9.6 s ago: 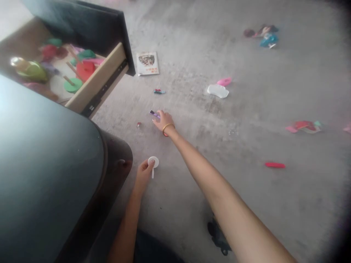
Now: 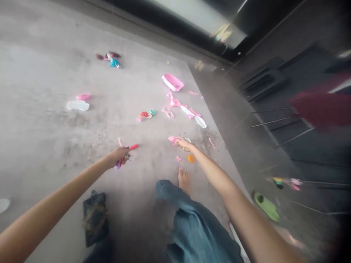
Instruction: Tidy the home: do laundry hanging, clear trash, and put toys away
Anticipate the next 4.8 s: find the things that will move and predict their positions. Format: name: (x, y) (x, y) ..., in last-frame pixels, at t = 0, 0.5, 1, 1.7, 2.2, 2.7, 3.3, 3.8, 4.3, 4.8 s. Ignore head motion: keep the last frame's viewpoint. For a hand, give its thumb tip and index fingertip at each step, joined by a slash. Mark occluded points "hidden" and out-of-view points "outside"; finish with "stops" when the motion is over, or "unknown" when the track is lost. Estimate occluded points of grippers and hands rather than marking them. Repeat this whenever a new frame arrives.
pink ring keychain with yellow strap: (123, 158) (164, 126) stops
small purple tube: (118, 165) (174, 136) (174, 136) (174, 136) (174, 136) (174, 136) hidden hidden hidden hidden
pink toy case with window cutouts: (173, 82) (173, 82) (173, 82) (176, 83) (171, 122) (161, 150) (164, 148) (163, 149) (164, 147) (165, 147)
pink shell-shaped toy: hidden (175, 122) (175, 122) (175, 122) (175, 122) (175, 122) (177, 121) (183, 123) stops
left hand: (132, 150)/(129, 150) (160, 126)/(154, 127) (171, 126)/(162, 118) (171, 131)/(161, 118) (164, 113)/(161, 114) (156, 147)/(149, 141) (156, 142)/(153, 143) (155, 142)/(152, 145) (155, 141)/(154, 144) (155, 141)/(154, 142)

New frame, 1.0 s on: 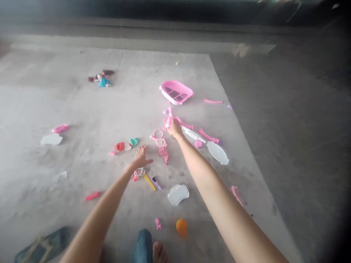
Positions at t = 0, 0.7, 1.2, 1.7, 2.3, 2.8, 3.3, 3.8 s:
pink toy case with window cutouts: (176, 92) (177, 93) (151, 159) (121, 209) (134, 198) stops
pink shell-shaped toy: (164, 154) (164, 154) (164, 154) (164, 154) (169, 151) (182, 153) stops
left hand: (154, 162)/(147, 147) (157, 167)/(148, 145) (137, 148)/(139, 146) (107, 207)/(108, 191) (118, 192)/(121, 189) (118, 192)/(119, 191) (117, 192)/(120, 191) (118, 191)/(121, 189)
right hand: (168, 127)/(171, 118) (172, 105)/(173, 104) (146, 194)/(141, 191) (132, 210)/(130, 200) (169, 156)/(167, 151) (185, 159)/(191, 154) (174, 153)/(179, 143) (153, 152)/(156, 143)

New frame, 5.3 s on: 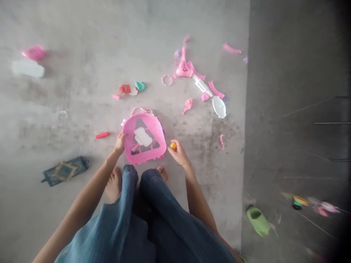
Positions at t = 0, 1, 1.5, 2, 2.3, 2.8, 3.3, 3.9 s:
orange round toy: (173, 145) outside hidden hidden hidden hidden hidden hidden
red toy stick: (103, 135) (103, 135) (103, 135) (103, 135) (103, 135) (103, 135) (103, 135) (113, 127)
small pink toy piece: (116, 96) (116, 96) (116, 96) (116, 96) (116, 96) (116, 96) (128, 111) (143, 130)
left hand: (128, 134)/(130, 133) (23, 207)/outside unknown
right hand: (167, 148)/(169, 143) outside outside (19, 196)/(20, 194) (111, 134)/(108, 126) (140, 92)/(137, 87) (112, 105)/(108, 106) (142, 130)/(142, 128)

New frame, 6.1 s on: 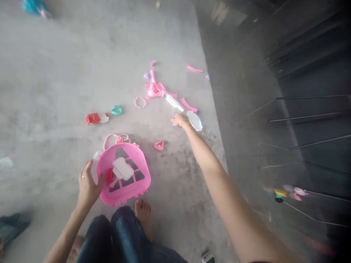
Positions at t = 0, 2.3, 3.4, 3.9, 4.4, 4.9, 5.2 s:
pink heart-shaped toy: (175, 119) (137, 173) stops
small pink trinket: hidden (141, 91) (102, 191) (105, 187) (102, 197) (107, 194) (108, 195)
left hand: (103, 172)/(92, 159) (97, 137)/(92, 127) (99, 195)/(85, 179) (103, 194)/(85, 179) (99, 201)/(77, 188) (106, 202)/(84, 179) (108, 202)/(87, 176)
right hand: (170, 122)/(171, 125) (136, 83)/(136, 89) (106, 185)/(107, 175) (112, 181)/(112, 176) (101, 200)/(109, 166) (103, 197)/(111, 170) (105, 194)/(111, 167)

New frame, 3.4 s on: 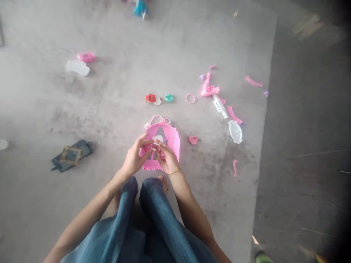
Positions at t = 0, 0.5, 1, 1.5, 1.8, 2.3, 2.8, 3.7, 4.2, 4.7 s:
small pink trinket: (154, 148) (156, 146) (155, 151) (160, 150) (161, 150) (159, 150) (159, 151) (147, 146) stops
pink curved toy comb: (235, 167) (235, 167) (235, 167) (235, 167) (235, 167) (235, 167) (235, 167) (235, 167) (235, 167) (235, 159)
left hand: (151, 150)/(149, 133) (153, 151)/(148, 134) (153, 152)/(147, 135) (156, 156)/(150, 133) (158, 156)/(153, 131) (156, 155)/(151, 134) (160, 154)/(163, 145) (149, 153)/(147, 144) (150, 154)/(148, 144) (149, 151)/(148, 146)
right hand: (159, 144)/(156, 140) (163, 144)/(160, 142) (155, 151)/(159, 134) (160, 149)/(166, 135) (162, 147)/(168, 132) (160, 147)/(162, 136) (162, 149)/(159, 147) (178, 142)/(177, 143) (211, 157)/(221, 154) (226, 160)/(225, 158)

